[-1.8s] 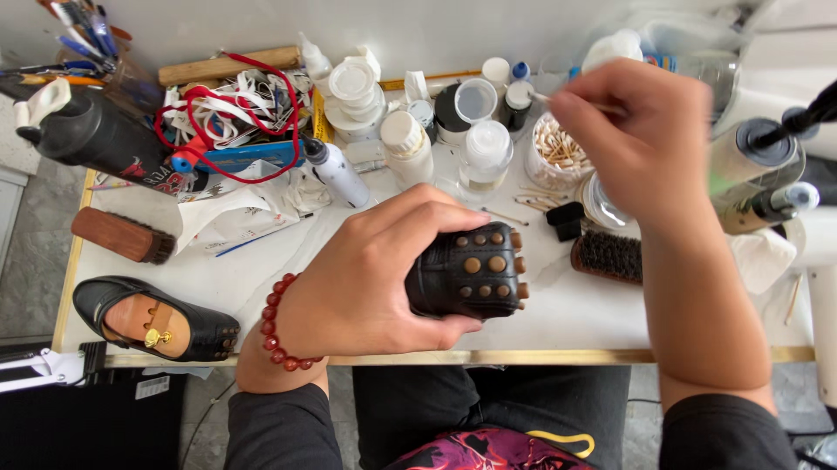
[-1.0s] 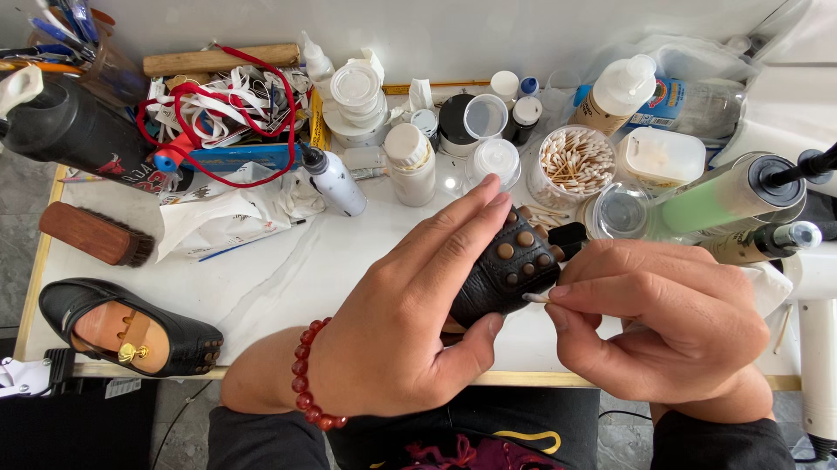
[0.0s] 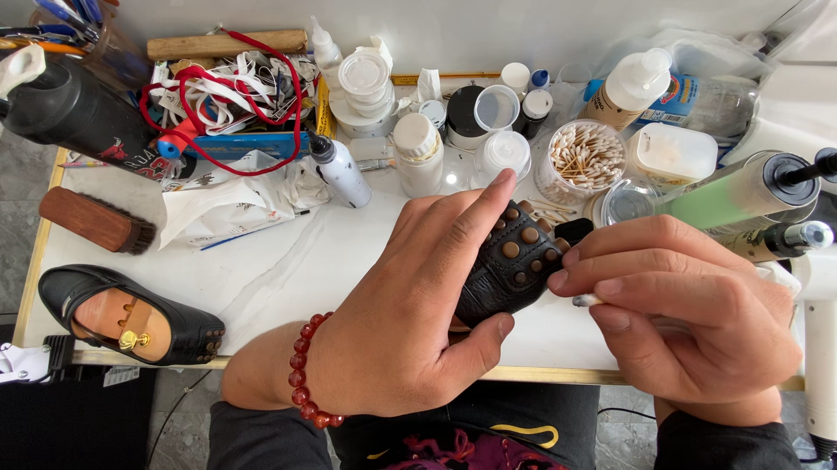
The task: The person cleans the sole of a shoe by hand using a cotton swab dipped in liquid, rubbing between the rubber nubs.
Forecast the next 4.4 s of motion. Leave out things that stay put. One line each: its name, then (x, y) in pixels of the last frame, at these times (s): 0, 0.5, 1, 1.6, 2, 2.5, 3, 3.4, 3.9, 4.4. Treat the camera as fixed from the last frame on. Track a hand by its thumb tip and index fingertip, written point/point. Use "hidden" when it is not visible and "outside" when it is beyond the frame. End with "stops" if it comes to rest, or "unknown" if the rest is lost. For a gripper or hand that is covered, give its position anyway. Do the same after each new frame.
black leather loafer with brown rubber nubs: (509, 264) (496, 282) (508, 313) (515, 310) (518, 309) (521, 311) (520, 313) stops
wooden cotton swab: (615, 303) (608, 310) (592, 329) (601, 329) (599, 328) (594, 325) (593, 337) (592, 333) (595, 345) (594, 349)
left hand: (500, 326)/(495, 181) (491, 324)/(508, 211) (503, 380)/(543, 194) (529, 377)/(559, 208) (525, 376)/(559, 210) (518, 374)/(565, 213) (518, 374)/(569, 214) stops
right hand: (592, 282)/(614, 269) (583, 289)/(602, 280) (561, 314)/(583, 313) (573, 316)/(595, 315) (573, 316)/(597, 315) (569, 319)/(596, 315) (570, 331)/(595, 326) (566, 324)/(592, 324) (571, 337)/(596, 337) (575, 339)/(594, 338)

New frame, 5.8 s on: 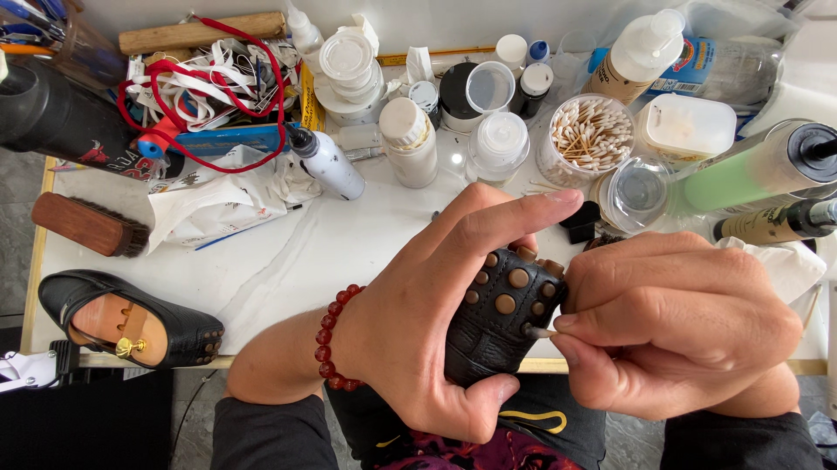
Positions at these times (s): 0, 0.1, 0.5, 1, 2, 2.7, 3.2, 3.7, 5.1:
black leather loafer with brown rubber nubs: (498, 315) (497, 313) (498, 314) (498, 319) (497, 314) (495, 304) (493, 300) (494, 303) (507, 286)
wooden cotton swab: (581, 339) (575, 332) (574, 339) (572, 340) (580, 338) (578, 329) (590, 301) (580, 308) (606, 290)
left hand: (494, 373)/(543, 205) (494, 369)/(544, 205) (494, 371)/(543, 203) (495, 378)/(546, 208) (497, 371)/(543, 203) (496, 367)/(535, 189) (536, 381)/(516, 178) (543, 382)/(511, 188) (543, 363)/(505, 174)
right hand: (558, 322)/(585, 325) (548, 318)/(579, 321) (553, 324)/(576, 323) (544, 334)/(572, 334) (554, 323)/(576, 326) (553, 319)/(581, 326) (560, 287)/(582, 301) (550, 288)/(575, 302) (581, 267)/(600, 280)

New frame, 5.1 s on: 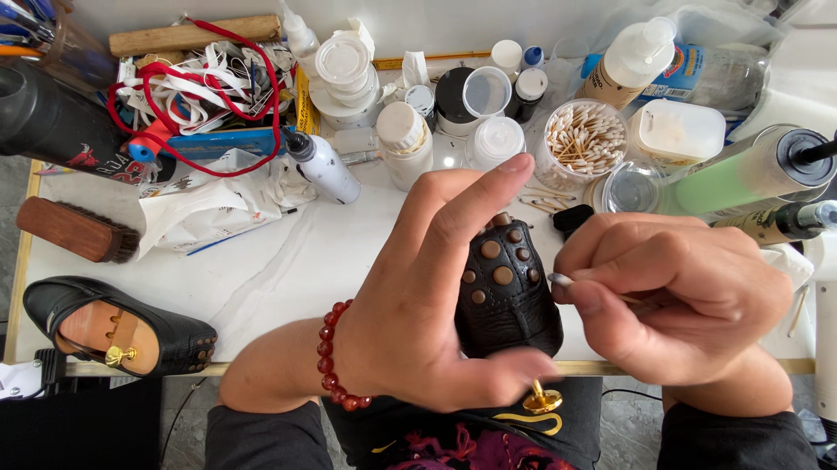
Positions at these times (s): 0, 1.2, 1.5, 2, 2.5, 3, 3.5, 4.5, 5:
black leather loafer with brown rubber nubs: (507, 291) (524, 351) (522, 350) (522, 344) (522, 339) (504, 306) (489, 296) (488, 296) (479, 293)
wooden cotton swab: (604, 294) (607, 355) (604, 354) (613, 336) (617, 327) (599, 284) (583, 312) (567, 334) (607, 293)
left hand: (542, 367)/(505, 180) (569, 428)/(532, 280) (568, 427)/(528, 279) (561, 423)/(521, 273) (557, 425)/(523, 265) (517, 330)/(503, 202) (488, 332)/(517, 221) (486, 340)/(493, 229) (455, 330)/(492, 223)
right hand: (580, 271)/(598, 284) (580, 324)/(626, 350) (578, 321)/(624, 347) (588, 315)/(634, 340) (586, 311)/(627, 331) (570, 288)/(583, 292) (551, 314)/(575, 310) (538, 320)/(574, 334) (580, 287)/(598, 284)

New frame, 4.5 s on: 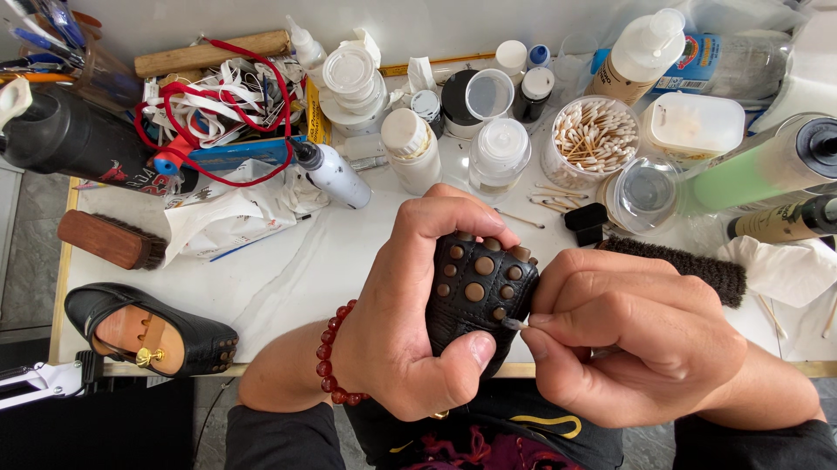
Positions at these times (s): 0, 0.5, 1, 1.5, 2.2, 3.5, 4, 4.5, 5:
black leather loafer with brown rubber nubs: (476, 298) (464, 295) (506, 290) (535, 346) (545, 346) stops
wooden cotton swab: (556, 336) (597, 294) (605, 300) (597, 339) (621, 331) (618, 326) (613, 331) (611, 341) (612, 342)
left hand: (477, 342)/(478, 232) (443, 332)/(475, 226) (483, 287)/(501, 246) (540, 440)/(567, 293) (511, 399)/(569, 304) (557, 430)/(560, 302) (559, 428)/(558, 304) (566, 432)/(564, 304) (576, 431)/(567, 304)
right hand: (528, 322)/(562, 335) (570, 288)/(588, 285) (580, 315)/(587, 287) (582, 338)/(595, 321) (602, 327)/(611, 314) (588, 318)/(614, 314) (589, 326)/(614, 325) (589, 333)/(614, 332) (590, 335)/(618, 338)

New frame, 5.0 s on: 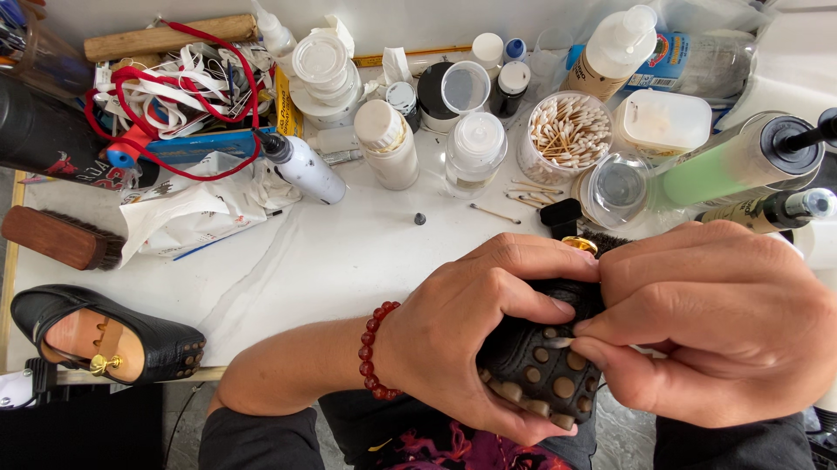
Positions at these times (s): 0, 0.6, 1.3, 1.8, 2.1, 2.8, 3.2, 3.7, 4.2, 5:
black leather loafer with brown rubber nubs: (539, 347) (542, 346) (542, 332) (538, 320) (533, 326) (536, 327) (536, 330) (530, 316) (524, 315) (525, 300)
wooden cotton swab: (604, 342) (637, 332) (613, 341) (623, 331) (605, 318) (604, 339) (607, 339) (631, 295) (630, 254) (618, 234)
left hand: (566, 431)/(561, 305) (569, 438)/(559, 308) (591, 396)/(556, 298) (592, 361)/(545, 286) (585, 372)/(545, 290) (591, 378)/(543, 292) (596, 375)/(538, 298) (587, 387)/(517, 276) (498, 297)/(505, 282) (494, 279)/(492, 279)
right hand: (582, 335)/(610, 338) (617, 340)/(637, 341) (583, 339)/(627, 344) (592, 325)/(630, 333) (573, 311)/(612, 318) (583, 329)/(619, 338) (582, 332)/(624, 340) (648, 282)/(648, 277) (644, 253)/(631, 255) (636, 233)/(622, 242)

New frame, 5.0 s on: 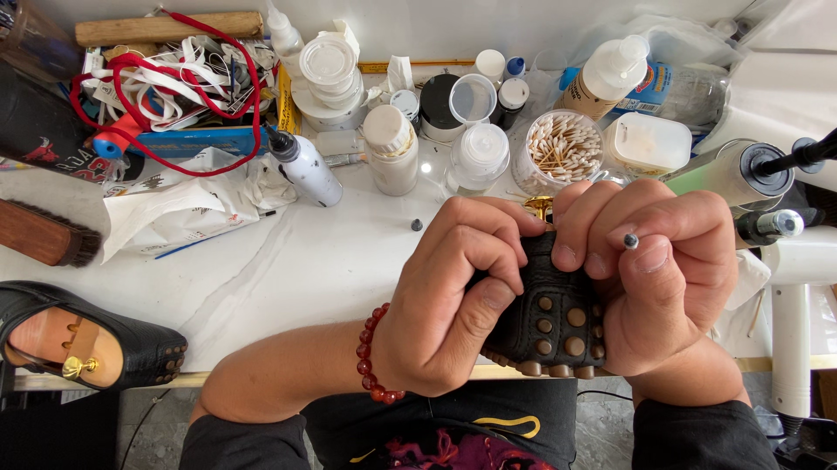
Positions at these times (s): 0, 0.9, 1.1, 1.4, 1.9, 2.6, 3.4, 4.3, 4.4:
black leather loafer with brown rubber nubs: (541, 303) (532, 323) (533, 319) (526, 313) (527, 319) (527, 308) (495, 298) (517, 309) (519, 306)
wooden cotton swab: (630, 243) (594, 254) (595, 247) (590, 245) (587, 248) (593, 235) (574, 200) (598, 299) (601, 301)
left hand: (511, 283)/(509, 283) (507, 311)/(522, 295) (509, 299)/(515, 292) (504, 286)/(505, 278) (511, 308)/(484, 290) (499, 281)/(457, 270) (511, 393)/(443, 204) (561, 386)/(522, 227) (560, 385)/(528, 223)
right hand: (650, 242)/(632, 251) (614, 254)/(609, 248) (618, 250)/(607, 252) (616, 246)/(602, 249) (610, 248)/(600, 251) (618, 243)/(604, 246) (572, 201)/(564, 211) (566, 311)/(585, 305) (563, 314)/(585, 301)

